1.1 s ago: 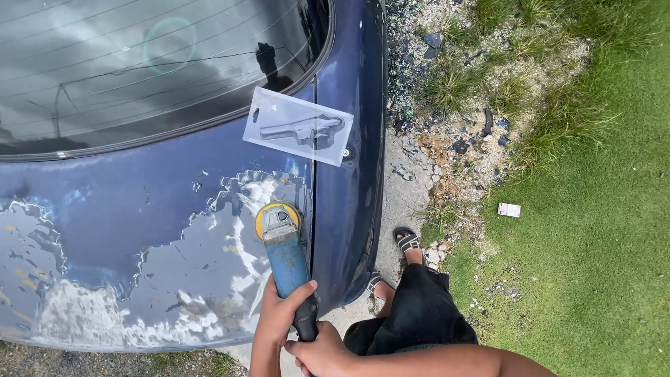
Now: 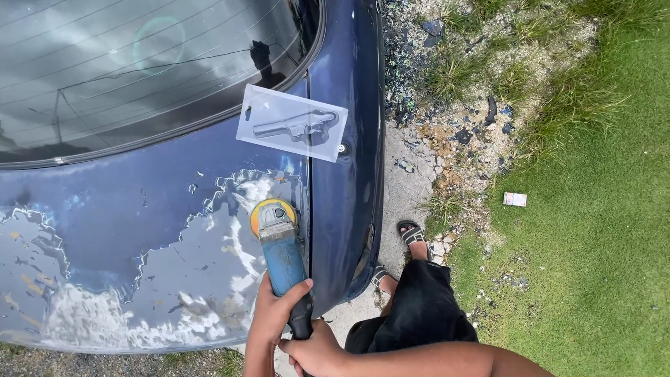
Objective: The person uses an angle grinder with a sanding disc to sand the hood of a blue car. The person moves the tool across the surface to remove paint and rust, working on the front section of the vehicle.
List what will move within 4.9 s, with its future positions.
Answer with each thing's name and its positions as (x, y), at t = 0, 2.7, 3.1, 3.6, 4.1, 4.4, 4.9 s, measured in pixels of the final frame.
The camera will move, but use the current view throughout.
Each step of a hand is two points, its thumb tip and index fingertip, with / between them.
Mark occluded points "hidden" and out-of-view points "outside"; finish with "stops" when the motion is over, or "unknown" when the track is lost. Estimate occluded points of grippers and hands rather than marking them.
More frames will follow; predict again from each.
blue angle grinder with yellow sanding disc: (283, 260) (288, 259) (280, 254) (291, 263) (290, 271) (282, 256) (283, 245)
left hand: (308, 281)/(293, 269) (317, 272)/(300, 267) (306, 266)/(292, 258) (316, 279)/(297, 271) (315, 290)/(298, 279) (309, 273)/(294, 264) (312, 262)/(297, 256)
right hand: (279, 341)/(289, 350) (294, 328)/(305, 329) (289, 333)/(292, 325) (298, 341)/(306, 334) (300, 348)/(302, 341) (292, 339)/(300, 342) (295, 329)/(301, 331)

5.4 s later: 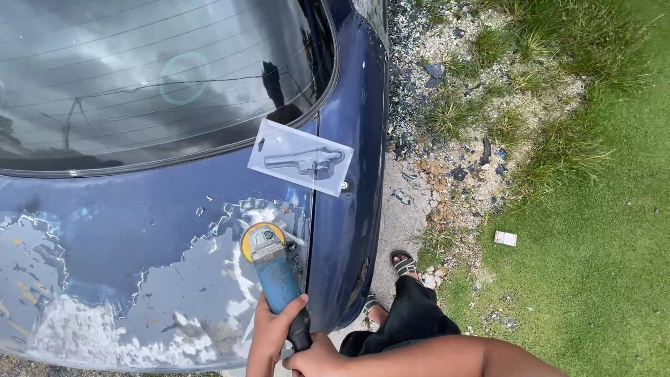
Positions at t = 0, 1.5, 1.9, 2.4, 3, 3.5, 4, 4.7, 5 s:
blue angle grinder with yellow sanding disc: (275, 280) (283, 262) (285, 262) (281, 263) (285, 261) (285, 261) (283, 257) (231, 334) (235, 332)
left hand: (304, 296)/(288, 288) (307, 278)/(289, 266) (310, 279)/(291, 267) (307, 279)/(288, 269) (311, 275)/(291, 265) (311, 274)/(292, 264) (310, 268)/(290, 261) (241, 350)/(255, 323) (259, 344)/(260, 326)
right hand: (285, 362)/(290, 360) (284, 343)/(289, 346) (286, 344)/(290, 346) (284, 343)/(291, 346) (285, 341)/(293, 343) (289, 341)/(297, 342) (291, 335)/(297, 337) outside outside/(269, 363)

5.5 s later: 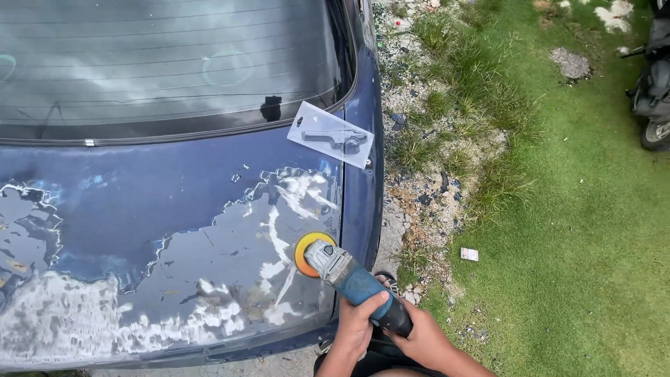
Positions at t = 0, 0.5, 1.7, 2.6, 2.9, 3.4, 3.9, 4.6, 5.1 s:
blue angle grinder with yellow sanding disc: (354, 282) (361, 246) (363, 228) (366, 232) (367, 244) (370, 245) (368, 244) (376, 239) (375, 238)
left hand: (386, 293)/(378, 279) (391, 236)/(382, 235) (390, 209)/(384, 212) (393, 215)/(387, 217) (394, 226)/(386, 227) (396, 228)/(390, 228) (393, 227)/(388, 227) (403, 220)/(396, 221) (402, 223)/(396, 223)
right hand: (386, 333)/(388, 302) (404, 278)/(397, 262) (407, 251)/(393, 242) (410, 258)/(398, 247) (413, 265)/(396, 251) (414, 272)/(397, 254) (412, 269)/(396, 253) stops

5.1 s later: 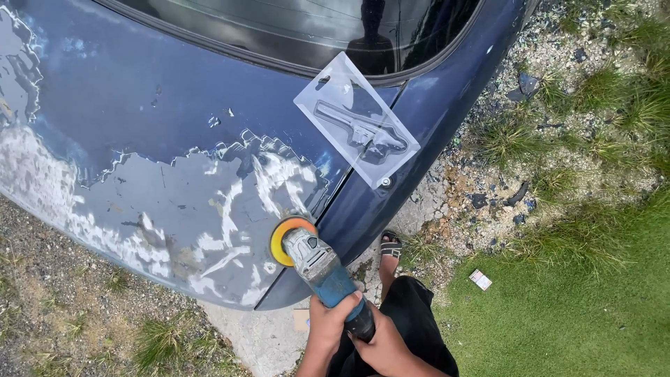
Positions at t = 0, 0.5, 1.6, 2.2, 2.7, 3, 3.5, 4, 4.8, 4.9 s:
blue angle grinder with yellow sanding disc: (328, 280) (299, 265) (308, 258) (240, 292) (264, 254) (264, 247) (264, 251) (263, 250) (276, 277) (280, 276)
left hand: (359, 293)/(357, 284) (330, 275)/(330, 267) (340, 270)/(339, 263) (270, 297)/(271, 288) (287, 270)/(282, 263) (290, 261)/(286, 256) (288, 267)/(284, 262) (288, 265)/(287, 262) (306, 290)/(292, 280) (309, 292)/(297, 283)
right hand: (349, 334)/(350, 305) (331, 321)/(330, 290) (339, 314)/(339, 290) (281, 347)/(290, 346) (265, 325)/(277, 324) (269, 319)/(280, 341) (267, 321)/(274, 323) (269, 321)/(278, 325) (288, 344)/(304, 296) (291, 347)/(323, 298)

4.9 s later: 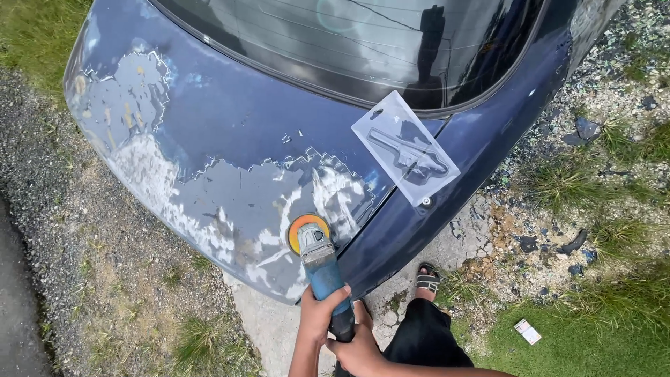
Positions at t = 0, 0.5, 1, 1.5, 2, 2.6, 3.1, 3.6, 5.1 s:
blue angle grinder with yellow sanding disc: (322, 273) (325, 282) (327, 290) (323, 281) (322, 284) (318, 297) (323, 303) stops
left hand: (348, 289)/(337, 281) (348, 299)/(338, 291) (349, 312)/(340, 300) (345, 302)/(339, 295) (344, 307)/(337, 299) (338, 324)/(330, 311) (343, 330)/(336, 312) stops
right hand: (325, 339)/(357, 303) (324, 350)/(334, 366) (322, 359)/(329, 370) (319, 350)/(326, 355) (314, 351)/(322, 357) (306, 364)/(312, 367) (307, 370)/outside (310, 373)/outside (303, 365)/outside

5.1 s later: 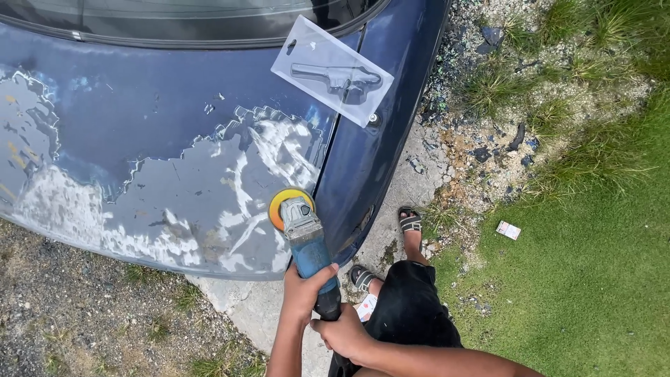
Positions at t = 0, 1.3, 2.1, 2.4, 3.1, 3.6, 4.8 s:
blue angle grinder with yellow sanding disc: (309, 251) (295, 244) (262, 257) (267, 248) (261, 248) (259, 252) (257, 285)
left hand: (336, 267)/(324, 258) (323, 260)/(298, 241) (273, 296)/(265, 259) (278, 285)/(269, 253) (273, 283)/(266, 252) (271, 289)/(264, 259) (271, 319)/(263, 292)
right hand: (312, 322)/(323, 333) (301, 320)/(306, 325) (229, 318)/(230, 322) (230, 311)/(232, 316) (226, 314)/(227, 318) (224, 319)/(225, 323) (229, 355)/(232, 361)

